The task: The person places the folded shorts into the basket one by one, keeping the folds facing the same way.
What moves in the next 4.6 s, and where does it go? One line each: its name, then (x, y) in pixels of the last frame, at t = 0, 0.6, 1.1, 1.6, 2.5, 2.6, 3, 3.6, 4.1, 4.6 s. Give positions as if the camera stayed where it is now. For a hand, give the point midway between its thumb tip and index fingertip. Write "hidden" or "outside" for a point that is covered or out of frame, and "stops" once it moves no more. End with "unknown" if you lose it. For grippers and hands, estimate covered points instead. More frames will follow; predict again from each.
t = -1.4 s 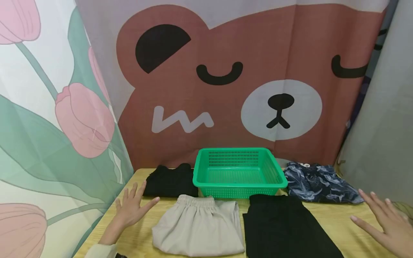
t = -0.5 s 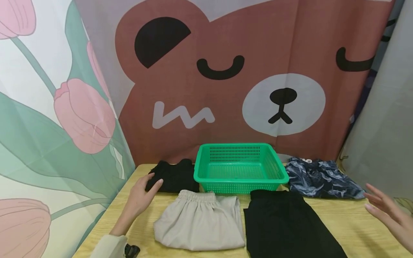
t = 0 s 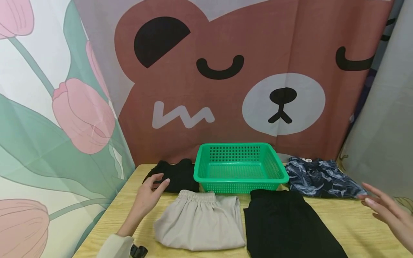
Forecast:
left hand: (168, 178) (182, 181) (192, 188) (204, 193) (227, 211) (228, 212) (236, 213) (248, 218) (254, 220) (256, 221)
right hand: (368, 187) (363, 190) (356, 193) (350, 203) (338, 211) (337, 212) (335, 217) (330, 224) (329, 228) (327, 230)

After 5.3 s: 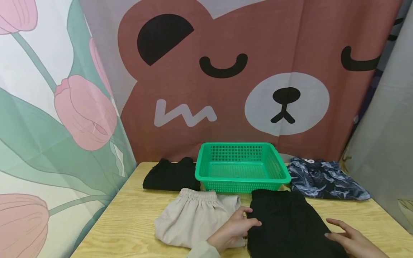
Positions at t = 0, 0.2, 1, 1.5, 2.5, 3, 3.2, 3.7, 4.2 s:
large folded black shorts: (289, 223) (289, 223) (288, 223) (288, 223) (287, 223) (290, 223) (292, 224) (295, 221) (291, 215)
left hand: (259, 217) (260, 217) (265, 219) (269, 219) (267, 220) (267, 222) (268, 223) (269, 219) (262, 209)
right hand: (329, 229) (324, 226) (314, 221) (311, 226) unknown

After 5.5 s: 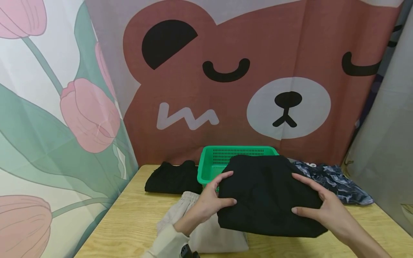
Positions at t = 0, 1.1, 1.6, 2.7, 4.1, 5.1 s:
large folded black shorts: (267, 194) (255, 178) (253, 172) (249, 160) (243, 158) (242, 164)
left hand: (237, 187) (229, 172) (228, 166) (226, 155) (224, 153) (224, 159)
right hand: (294, 189) (280, 175) (277, 168) (270, 154) (262, 153) (259, 160)

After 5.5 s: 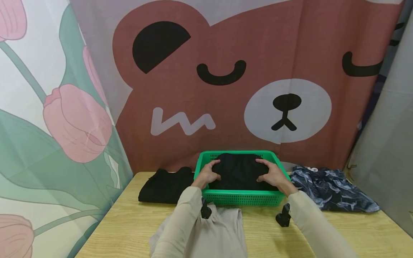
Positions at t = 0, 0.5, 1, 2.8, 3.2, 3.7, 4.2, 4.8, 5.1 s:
left hand: (223, 169) (222, 174) (223, 177) (219, 184) (221, 178) (220, 172) stops
right hand: (258, 170) (258, 175) (259, 179) (261, 183) (262, 180) (262, 176) (266, 173) stops

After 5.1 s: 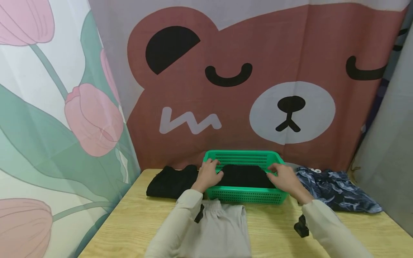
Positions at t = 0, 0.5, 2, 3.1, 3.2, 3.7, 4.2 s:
left hand: (224, 168) (224, 168) (212, 167) (204, 176) (201, 178) (192, 185) (188, 193)
right hand: (269, 172) (268, 170) (268, 164) (275, 174) (275, 176) (275, 183) (270, 192)

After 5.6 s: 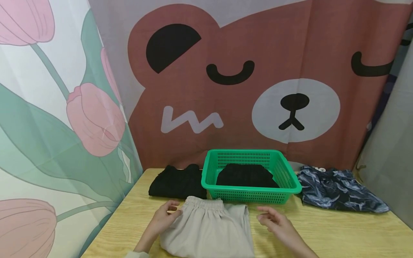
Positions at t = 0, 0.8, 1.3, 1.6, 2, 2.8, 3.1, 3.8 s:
left hand: (182, 209) (181, 214) (182, 214) (184, 215) (185, 213) (188, 214) (191, 214) (193, 219)
right hand: (260, 214) (253, 225) (251, 226) (247, 226) (244, 224) (241, 223) (238, 225) (236, 229)

